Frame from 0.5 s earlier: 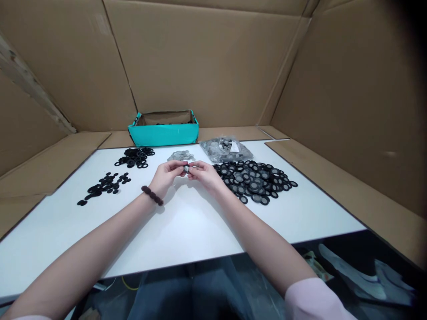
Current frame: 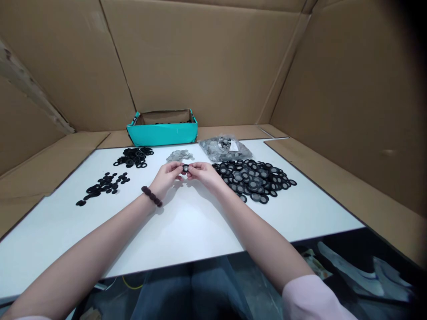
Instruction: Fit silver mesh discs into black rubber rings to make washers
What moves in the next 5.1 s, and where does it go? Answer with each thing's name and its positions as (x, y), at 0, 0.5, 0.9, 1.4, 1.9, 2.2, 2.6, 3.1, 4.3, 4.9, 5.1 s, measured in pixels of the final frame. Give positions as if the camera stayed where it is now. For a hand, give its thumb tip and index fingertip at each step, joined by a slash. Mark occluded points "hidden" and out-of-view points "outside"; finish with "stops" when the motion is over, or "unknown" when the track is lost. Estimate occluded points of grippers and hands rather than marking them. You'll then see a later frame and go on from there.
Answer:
left hand: (186, 165)/(187, 168) (182, 165)/(185, 166) (183, 165)/(183, 162) (185, 169)/(183, 169) (185, 168)/(183, 170) (183, 168)/(182, 171) (183, 170)/(186, 171) (186, 169)/(183, 173) (183, 167)/(184, 171) (150, 157)/(147, 161) (142, 157)/(128, 161)
right hand: (187, 167)/(186, 168) (188, 167)/(187, 168) (190, 167)/(190, 162) (187, 170)/(184, 167) (187, 170)/(183, 165) (186, 170)/(180, 166) (188, 170)/(179, 169) (188, 171)/(182, 166) (185, 166)/(181, 165) (218, 161)/(211, 162) (223, 164)/(219, 163)

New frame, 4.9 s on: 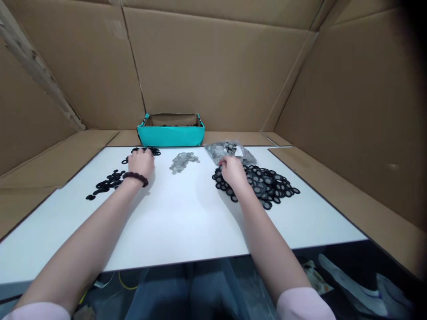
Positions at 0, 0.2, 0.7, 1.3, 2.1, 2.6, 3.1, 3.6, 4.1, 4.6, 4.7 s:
black rubber ring: hidden hidden (158, 149) (189, 170) (156, 149) (160, 152) (163, 154) (180, 166) (188, 170) (188, 174) (187, 174)
left hand: (159, 157)/(156, 160) (151, 156)/(138, 160) (162, 154)/(161, 152) (190, 173)/(188, 171) (156, 150)/(153, 150) (159, 153)/(156, 154) (159, 156)/(162, 157) (178, 166)/(183, 161) (187, 171)/(189, 169) (189, 174)/(187, 175) (188, 174)/(186, 176)
right hand: (224, 165)/(217, 166) (229, 168)/(224, 167) (212, 160)/(209, 159) (191, 165)/(191, 170) (193, 157)/(191, 156) (192, 153)/(190, 152) (177, 169)/(174, 169) (183, 177)/(184, 174) (184, 174)/(187, 172) (184, 178)/(187, 178) (184, 178)/(187, 179)

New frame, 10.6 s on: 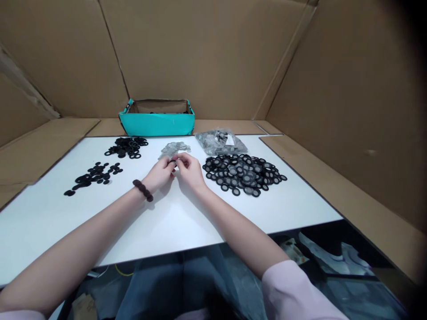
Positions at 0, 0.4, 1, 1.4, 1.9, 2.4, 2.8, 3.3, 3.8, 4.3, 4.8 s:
black rubber ring: (175, 163) (204, 162) (257, 162) hidden hidden hidden hidden hidden hidden hidden hidden
black rubber ring: hidden hidden hidden (160, 155) (169, 161) (186, 152) (184, 153) (188, 150) (188, 149) (188, 150) (178, 156)
small black rubber center piece: hidden hidden hidden (160, 155) (167, 160) (116, 143) hidden hidden hidden hidden hidden
left hand: (177, 164)/(176, 167) (152, 152)/(152, 150) (125, 152)/(121, 152) (161, 158)/(161, 153) (168, 162)/(171, 160) (121, 154)/(127, 150) (126, 141)/(112, 123) (170, 139)/(166, 135) (172, 140)/(167, 141) (175, 148)/(173, 149) (174, 157)/(177, 152)
right hand: (178, 162)/(172, 162) (215, 154)/(206, 155) (249, 158)/(246, 157) (166, 159)/(166, 157) (170, 163)/(170, 165) (188, 154)/(187, 156) (188, 155)/(187, 157) (190, 153)/(189, 155) (191, 152)/(190, 154) (191, 152)/(190, 154) (180, 158)/(181, 159)

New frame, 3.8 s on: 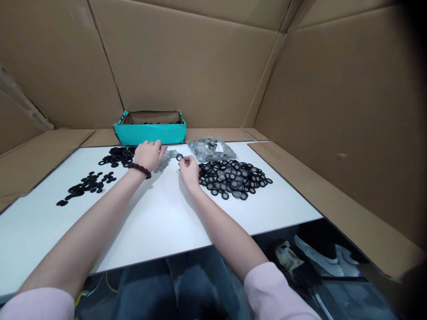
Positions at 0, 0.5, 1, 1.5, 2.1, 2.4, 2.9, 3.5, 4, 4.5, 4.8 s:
black rubber ring: (179, 157) (180, 158) (170, 164) (166, 169) (170, 169) (168, 169) (167, 170) (168, 171) (170, 175) (167, 171) (167, 171)
silver mesh disc: hidden hidden (166, 160) (168, 165) (169, 171) (168, 171) (168, 171) (168, 171) (170, 175) (167, 172) (167, 172)
left hand: (164, 149)/(160, 150) (168, 156)/(167, 157) (167, 165)/(169, 160) (169, 173)/(166, 169) (168, 169)/(167, 173) (168, 169)/(167, 173) (165, 168)/(165, 172) (168, 170)/(166, 174) (170, 176)/(168, 178) (168, 171)/(163, 175) (167, 172)/(165, 175)
right hand: (183, 160)/(181, 162) (183, 160)/(182, 162) (173, 165)/(173, 166) (167, 172)/(167, 172) (172, 169)/(172, 170) (169, 169)/(171, 171) (167, 171)/(168, 174) (170, 169)/(171, 175) (169, 167)/(173, 176) (168, 170)/(169, 173) (168, 170)/(169, 170)

